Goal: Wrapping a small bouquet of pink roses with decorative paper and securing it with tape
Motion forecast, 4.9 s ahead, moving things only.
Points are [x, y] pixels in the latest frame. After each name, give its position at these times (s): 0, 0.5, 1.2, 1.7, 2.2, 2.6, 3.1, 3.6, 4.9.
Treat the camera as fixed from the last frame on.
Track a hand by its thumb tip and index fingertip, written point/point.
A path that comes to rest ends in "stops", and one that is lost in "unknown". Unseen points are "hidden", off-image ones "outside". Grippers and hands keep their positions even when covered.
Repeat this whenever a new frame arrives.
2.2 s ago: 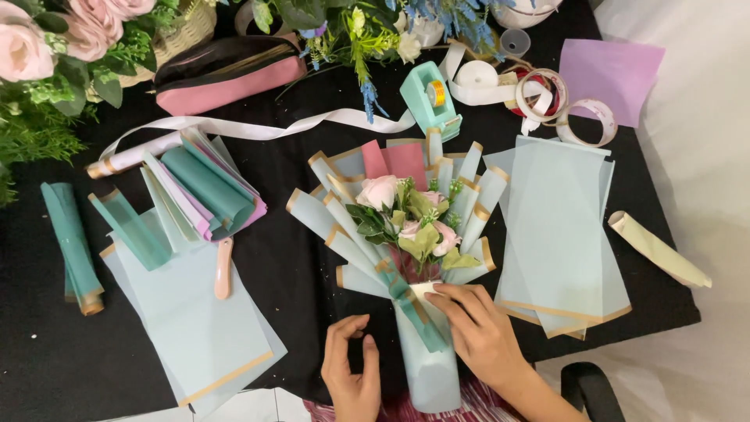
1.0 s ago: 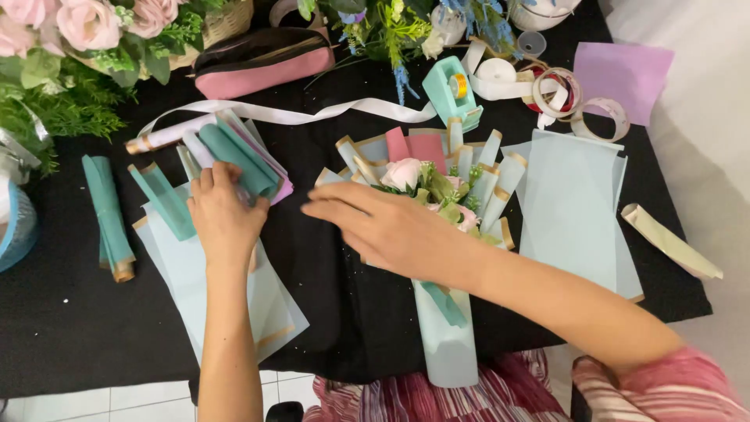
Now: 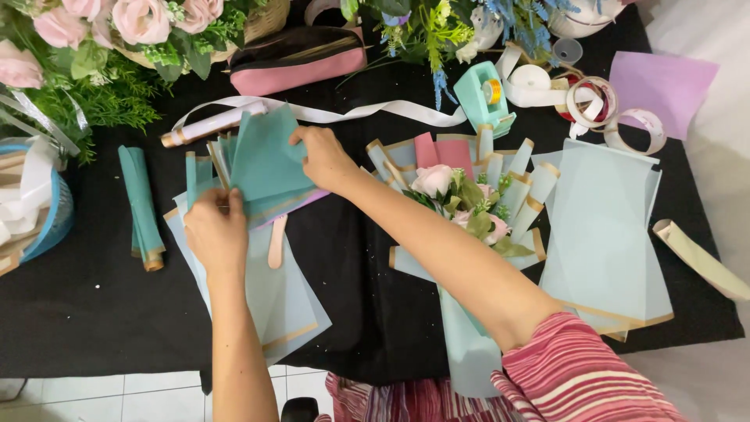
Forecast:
teal paper sheet with gold edge: hidden hidden [278, 154] [257, 177] [304, 225] [399, 243] [528, 271] [539, 308] [568, 268]
plain curled teal paper sheet: [270, 158] [266, 145] [335, 108] [347, 118] stops
narrow folded teal paper with gold tip: [199, 182] [212, 195] stops
left hand: [232, 192]/[232, 201] [226, 184]/[230, 199] [274, 195]/[284, 160] [221, 183]/[217, 172] [277, 188]/[263, 170] [418, 294]/[397, 262] [493, 287]/[492, 271] [486, 290]/[479, 276] [500, 279]/[487, 269]
right hand: [308, 158]/[292, 144] [310, 151]/[286, 134] [340, 119]/[337, 89] [269, 177]/[269, 157] [309, 220]/[275, 161] [419, 301]/[397, 247] [511, 290]/[512, 298] [542, 305]/[536, 303] [538, 279]/[539, 258]

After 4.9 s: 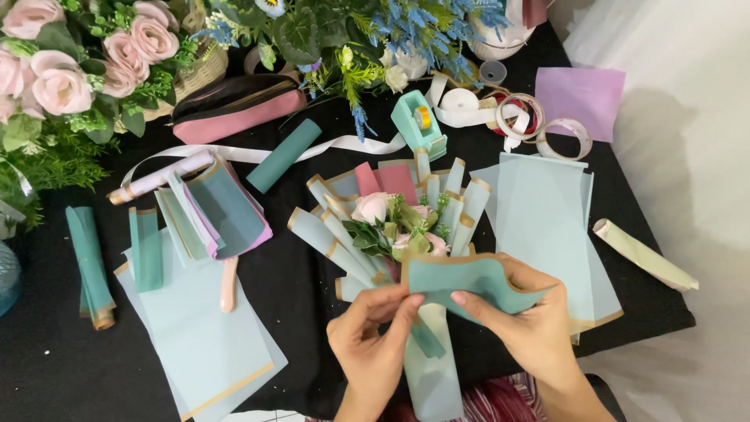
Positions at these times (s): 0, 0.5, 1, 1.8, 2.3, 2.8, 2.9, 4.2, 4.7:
teal paper sheet with gold edge: [469, 282] [476, 310] [440, 333] [447, 353] [463, 318] [465, 332] [465, 335] [453, 365] [466, 353]
left hand: [419, 298]/[407, 290] [421, 297]/[407, 289] [412, 301]/[382, 277] [430, 330]/[418, 325] [434, 315]/[415, 297] [416, 308]/[410, 290] [418, 311]/[418, 313] [412, 326]/[413, 310] [422, 320]/[419, 306]
right hand: [456, 294]/[457, 273] [461, 302]/[471, 287] [473, 344]/[457, 317] [444, 355]/[439, 328] [452, 311]/[436, 302] [448, 317]/[435, 319] [439, 340]/[432, 321] [466, 368]/[429, 334] [450, 350]/[440, 336]

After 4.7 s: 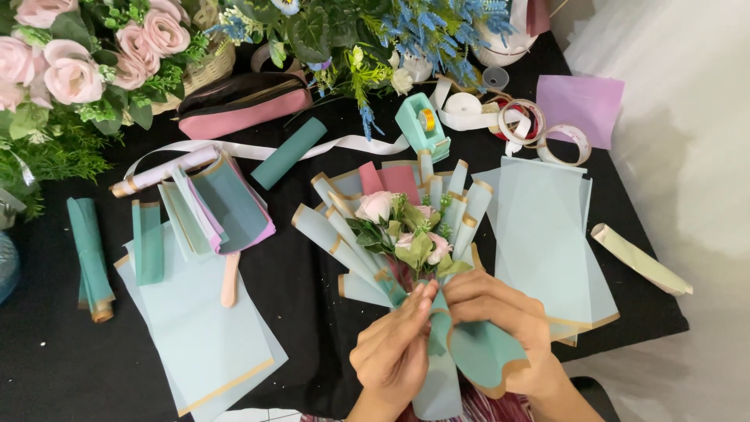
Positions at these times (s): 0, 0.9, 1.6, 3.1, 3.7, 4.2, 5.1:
teal paper sheet with gold edge: [471, 346] [471, 350] [448, 354] [434, 296] [429, 300] [447, 343] [456, 346]
left hand: [428, 314]/[425, 300] [427, 325]/[437, 314] [407, 354]/[414, 340] [413, 300]/[411, 282] [410, 295]/[414, 286] [427, 323]/[425, 313] [399, 305]/[394, 310]
right hand: [457, 342]/[446, 329] [468, 334]/[448, 312] [445, 353]/[426, 323] [448, 316]/[425, 271] [448, 286]/[442, 298] [454, 317]/[451, 309] [477, 372]/[454, 335]

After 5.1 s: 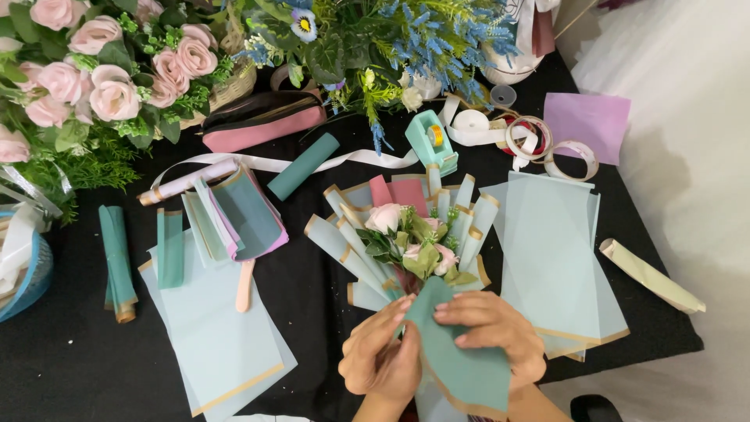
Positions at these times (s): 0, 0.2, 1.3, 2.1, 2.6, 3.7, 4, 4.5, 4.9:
teal paper sheet with gold edge: [459, 352] [451, 334] [448, 307] [453, 334] [447, 348] [448, 338] [453, 346] [463, 352] [449, 372]
left hand: [405, 311]/[400, 315] [425, 314]/[416, 305] [421, 306]/[419, 294] [425, 321]/[426, 317] [434, 322]/[417, 302] [424, 320]/[422, 310] [427, 324]/[425, 319] [398, 341]/[406, 325] [383, 333]/[392, 320]
right hand: [480, 377]/[458, 341] [437, 338]/[448, 323] [446, 301]/[444, 298] [471, 322]/[452, 307] [444, 340]/[443, 331] [442, 350]/[444, 328] [461, 354]/[443, 329] [498, 373]/[453, 352] [443, 372]/[428, 361]

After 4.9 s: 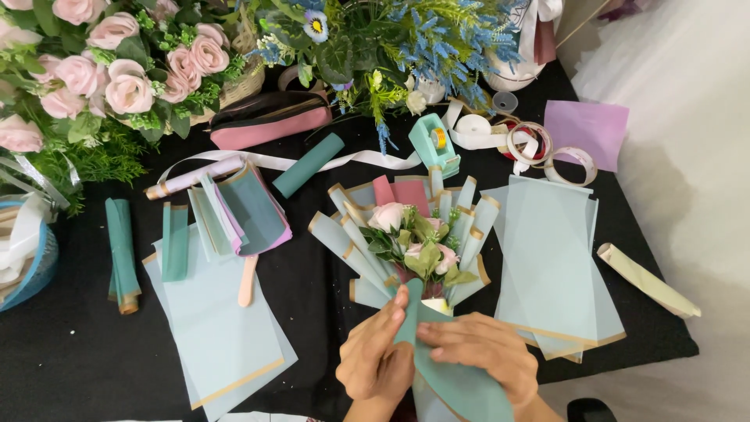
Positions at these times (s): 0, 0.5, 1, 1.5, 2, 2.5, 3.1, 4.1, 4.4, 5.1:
teal paper sheet with gold edge: [451, 363] [463, 342] [462, 336] [469, 343] [454, 349] [439, 328] [439, 301] [449, 326] [457, 335] [443, 319]
left hand: [386, 327]/[396, 312] [429, 325]/[423, 309] [424, 319]/[429, 304] [438, 348]/[438, 339] [432, 379]/[447, 361] [436, 329]/[432, 324] [427, 308]/[419, 299] [430, 309]/[440, 306] [447, 318]/[451, 313] [432, 292]/[433, 300]
right hand: [445, 362]/[431, 352] [446, 346]/[445, 332] [440, 355]/[452, 325] [479, 388]/[458, 324] [468, 363]/[462, 341] [445, 335]/[437, 317] [449, 296]/[448, 293] [453, 310]/[457, 289] [462, 317]/[459, 310] [452, 292]/[452, 285]

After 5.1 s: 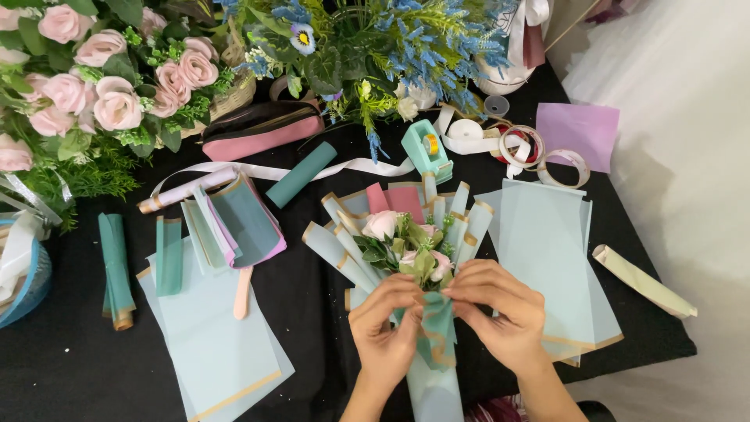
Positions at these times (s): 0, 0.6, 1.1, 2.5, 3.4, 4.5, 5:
teal paper sheet with gold edge: [437, 328] [431, 304] [448, 326] [433, 332] [416, 296] [319, 327] [321, 321]
left hand: [425, 302]/[426, 309] [417, 294]/[419, 296] [442, 331]/[438, 322] [420, 316]/[416, 310] [411, 300]/[385, 271] [330, 332]/[315, 330] [329, 331]/[314, 326]
right hand: [445, 300]/[445, 294] [441, 286]/[437, 283] [429, 326]/[439, 325] [442, 313]/[436, 311] [429, 296]/[425, 292] [433, 150]/[434, 162] [437, 154]/[436, 159]

